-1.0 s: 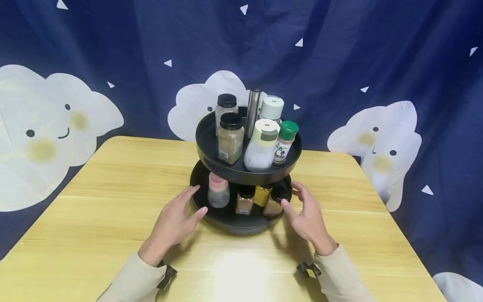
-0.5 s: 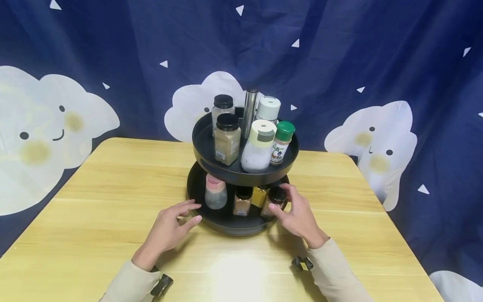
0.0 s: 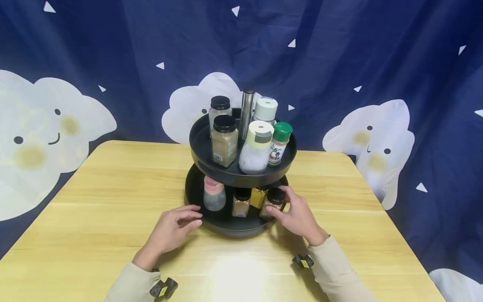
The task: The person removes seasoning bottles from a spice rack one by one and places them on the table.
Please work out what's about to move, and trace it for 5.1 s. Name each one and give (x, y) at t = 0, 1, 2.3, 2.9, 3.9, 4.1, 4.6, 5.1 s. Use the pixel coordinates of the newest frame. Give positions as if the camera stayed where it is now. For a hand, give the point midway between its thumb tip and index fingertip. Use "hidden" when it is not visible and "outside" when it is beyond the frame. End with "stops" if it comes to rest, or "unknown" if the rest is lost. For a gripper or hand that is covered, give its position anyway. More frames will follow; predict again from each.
black-lidded jar of light brown spice: (272, 203) (271, 203) (274, 201) (275, 199) (279, 196) (282, 195) (285, 193) (290, 191)
right hand: (270, 201) (269, 201) (272, 196) (274, 194) (279, 190) (281, 190) (286, 188) (290, 185)

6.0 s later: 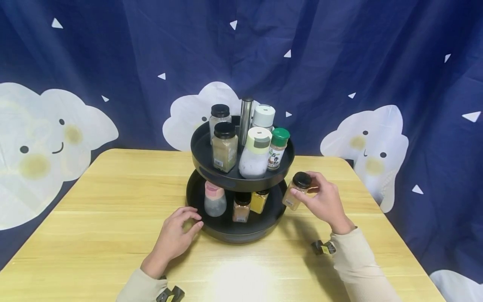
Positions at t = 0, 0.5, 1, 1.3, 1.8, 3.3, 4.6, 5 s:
black-lidded jar of light brown spice: (297, 190) (302, 189) (305, 188) (307, 188) (305, 189) (300, 197) stops
right hand: (298, 184) (302, 182) (307, 181) (307, 181) (307, 182) (300, 190) (301, 186) (298, 181)

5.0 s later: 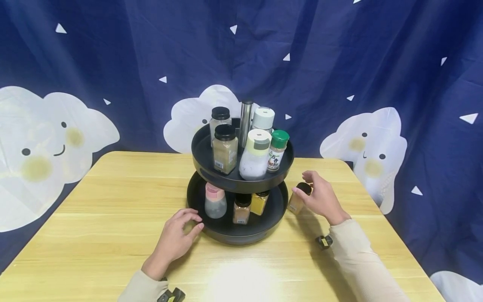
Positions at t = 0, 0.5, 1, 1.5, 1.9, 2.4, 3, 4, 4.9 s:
right hand: (298, 183) (287, 182) (271, 188) (262, 195) (261, 200) (261, 201) (262, 202) (263, 199) (265, 192)

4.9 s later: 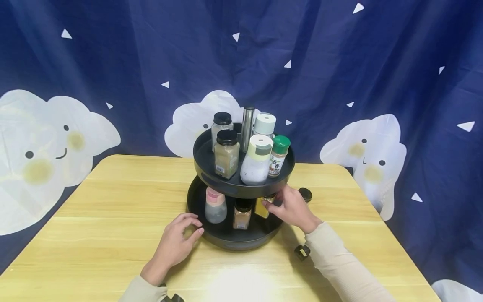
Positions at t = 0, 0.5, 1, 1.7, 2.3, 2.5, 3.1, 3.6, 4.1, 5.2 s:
black-lidded jar of yellow spice: (264, 206) (267, 205) (270, 204) (275, 201) (279, 199) (281, 197) (288, 194) (295, 192) (304, 192) (322, 192)
right hand: (266, 196) (269, 195) (274, 195) (278, 193) (283, 191) (285, 190) (294, 187) (300, 185) (309, 185) (329, 184)

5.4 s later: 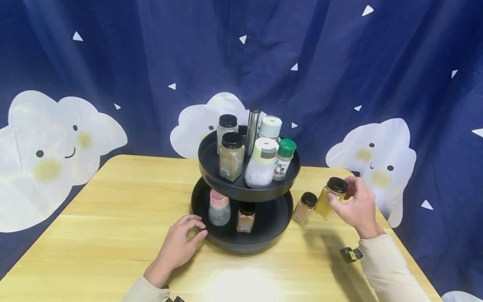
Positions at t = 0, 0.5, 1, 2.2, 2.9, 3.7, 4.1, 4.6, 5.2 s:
black-lidded jar of yellow spice: (331, 198) (335, 199) (334, 203) (328, 212) (326, 214) stops
right hand: (338, 190) (342, 192) (340, 196) (332, 206) (330, 209) (329, 209) (329, 209) (330, 204) (330, 191)

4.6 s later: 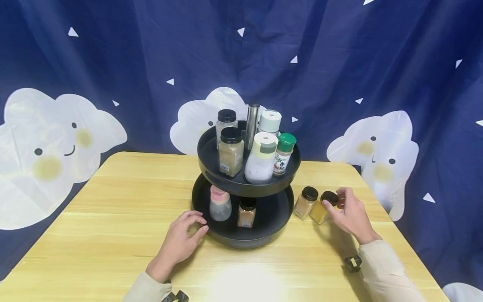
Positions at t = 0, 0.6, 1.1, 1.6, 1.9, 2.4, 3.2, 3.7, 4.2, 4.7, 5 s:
right hand: (331, 198) (330, 185) (313, 183) (285, 191) (266, 203) (250, 210) (246, 208) stops

